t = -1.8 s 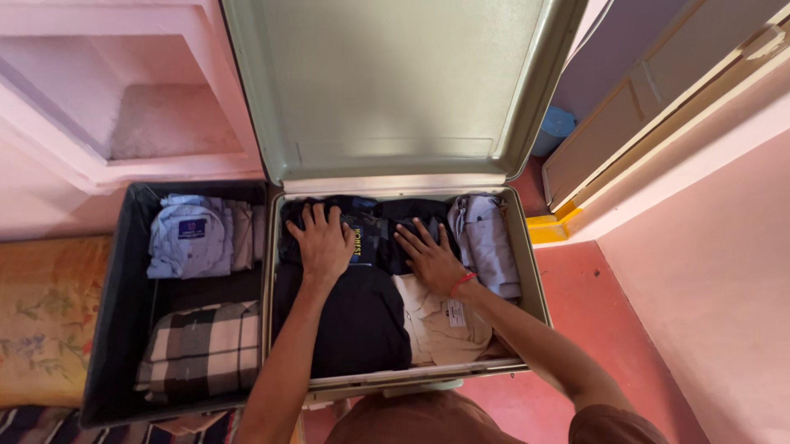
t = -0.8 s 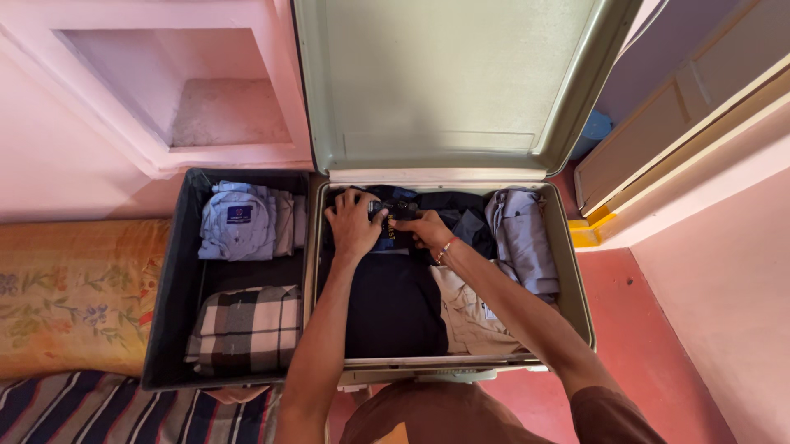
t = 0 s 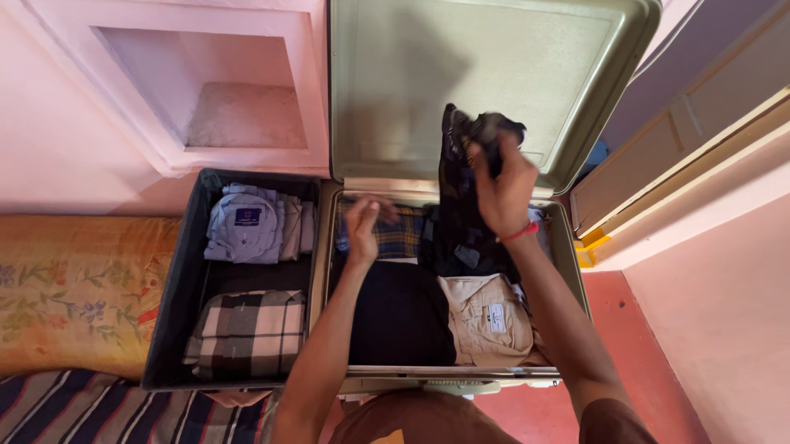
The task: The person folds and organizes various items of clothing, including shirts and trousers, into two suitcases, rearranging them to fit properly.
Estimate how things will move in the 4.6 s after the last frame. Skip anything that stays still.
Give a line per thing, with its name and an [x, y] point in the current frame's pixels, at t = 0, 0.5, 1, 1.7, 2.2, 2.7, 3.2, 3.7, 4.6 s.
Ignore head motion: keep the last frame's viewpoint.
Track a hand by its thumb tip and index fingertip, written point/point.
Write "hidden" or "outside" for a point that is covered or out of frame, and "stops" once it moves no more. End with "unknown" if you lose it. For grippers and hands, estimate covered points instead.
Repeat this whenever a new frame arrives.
dark navy printed T-shirt: [469, 197] [411, 215] [439, 220] [473, 234] [393, 223] [311, 219] [250, 244] [308, 226] [293, 226]
left hand: [375, 201]/[391, 202] [380, 209]/[408, 210] [388, 206]/[418, 205] [395, 206]/[433, 210] [345, 200]/[388, 183] [308, 225]/[301, 212] [245, 242]/[247, 238] [299, 213]/[291, 195] [382, 244]/[384, 216]
right hand: [473, 149]/[484, 143] [403, 293]/[399, 290] [499, 209]/[473, 189] [503, 195]/[518, 172] [354, 333]/[343, 315] [305, 278]/[284, 257] [294, 350]/[281, 335] [290, 345]/[285, 329] [388, 260]/[390, 228]

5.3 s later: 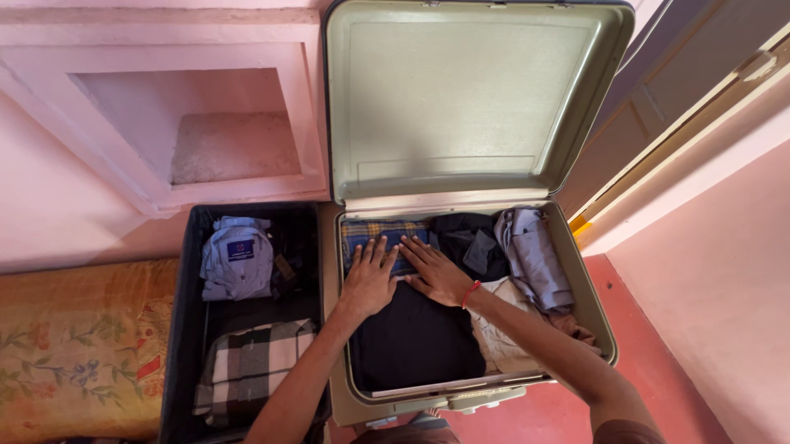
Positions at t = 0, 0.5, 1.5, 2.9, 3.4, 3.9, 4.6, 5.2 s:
left hand: [394, 279]/[392, 245] [447, 262]/[447, 235] [441, 261]/[444, 235] [430, 252]/[426, 224] [430, 252]/[426, 228] [429, 252]/[425, 228] [417, 267]/[421, 228] [403, 274]/[414, 230]
right hand: [407, 279]/[402, 245] [445, 276]/[441, 248] [441, 273]/[439, 245] [477, 248]/[477, 222] [468, 255]/[472, 224] [466, 255]/[471, 224] [466, 255]/[460, 226] [432, 296]/[425, 277]

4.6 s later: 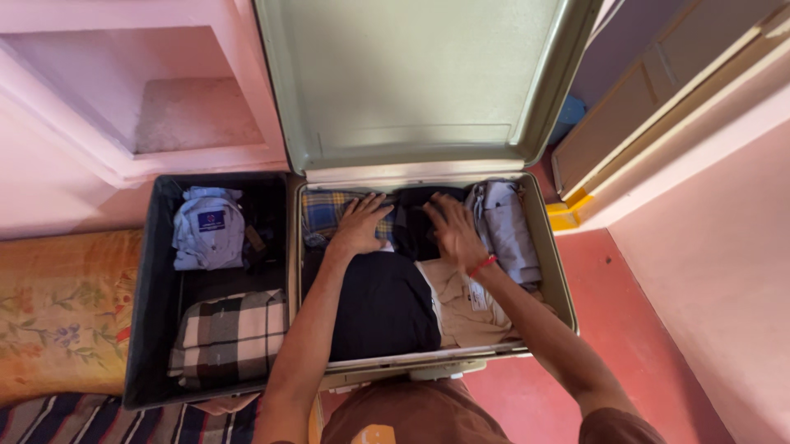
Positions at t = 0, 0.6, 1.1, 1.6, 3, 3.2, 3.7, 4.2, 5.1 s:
black folded trousers: [377, 306] [377, 306] [377, 306] [379, 307] [374, 313] [376, 308] [392, 305] [474, 209] [504, 240]
left hand: [386, 246]/[392, 205] [372, 253]/[383, 207] [362, 229]/[366, 212] [373, 267]/[358, 250] [357, 282]/[344, 269] [354, 302]/[335, 275] [413, 255]/[406, 231] [464, 154]/[458, 132] [413, 292]/[455, 248]
right hand: [435, 234]/[429, 204] [395, 276]/[388, 256] [395, 272]/[388, 253] [402, 279]/[393, 259] [398, 281]/[393, 258] [405, 279]/[399, 267] [421, 252]/[408, 230] [560, 282]/[529, 198] [579, 182]/[554, 166]

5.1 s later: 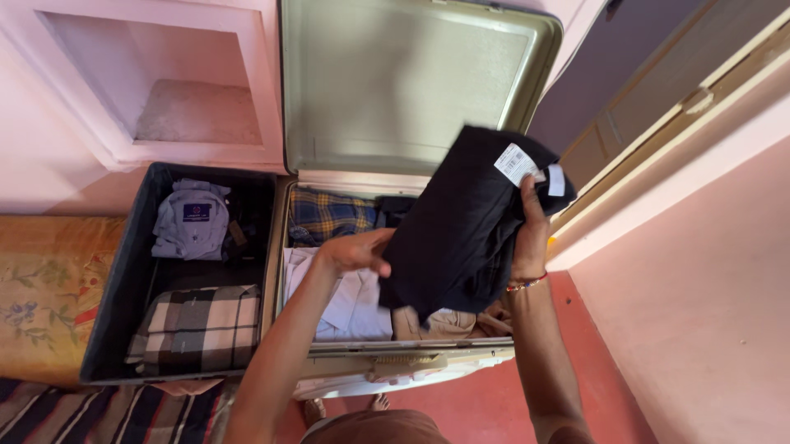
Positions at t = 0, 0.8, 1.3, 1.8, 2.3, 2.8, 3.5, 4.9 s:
black folded trousers: [467, 224] [438, 204] [408, 203] [371, 217] [305, 244] [212, 282] [208, 306] [203, 319]
left hand: [385, 274]/[425, 240] [343, 173]/[360, 157] [381, 211]/[391, 190] [346, 216]/[367, 198] [245, 251]/[278, 232] [183, 297]/[199, 278] [216, 317]/[165, 287] [329, 247]/[326, 218]
right hand: [529, 178]/[511, 166] [521, 219]/[512, 191] [372, 264]/[375, 225] [378, 234]/[384, 180] [334, 248]/[324, 220] [247, 276]/[217, 238] [261, 298]/[228, 267] [359, 239]/[359, 212]

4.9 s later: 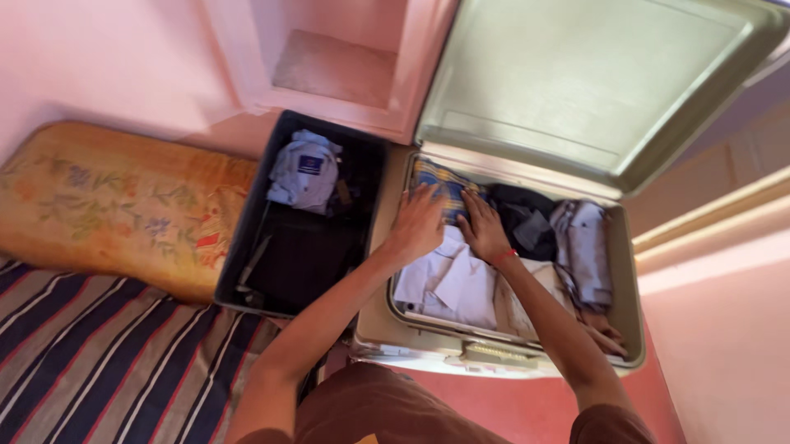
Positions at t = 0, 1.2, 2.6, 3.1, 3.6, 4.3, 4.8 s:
left hand: [439, 221]/[443, 193] [471, 195]/[466, 180] [471, 197]/[465, 181] [464, 204]/[459, 184] [464, 202]/[457, 181] [472, 206]/[465, 186] [470, 204]/[464, 186]

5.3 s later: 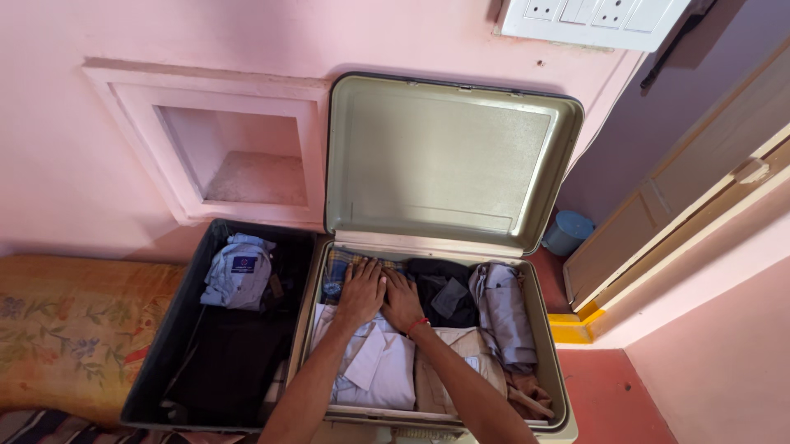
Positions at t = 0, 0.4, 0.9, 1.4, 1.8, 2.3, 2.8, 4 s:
left hand: [382, 281]/[378, 266] [385, 284]/[380, 268] [388, 297]/[383, 264] [378, 295]/[377, 264] [378, 293]/[378, 263] [378, 297]/[376, 263] [384, 294]/[376, 263] [350, 288]/[331, 253]
right hand: [379, 299]/[382, 274] [397, 286]/[398, 266] [414, 279]/[416, 255] [426, 308]/[437, 274] [479, 287]/[475, 274] [399, 297]/[392, 270] [325, 283]/[337, 256] [403, 262]/[400, 247]

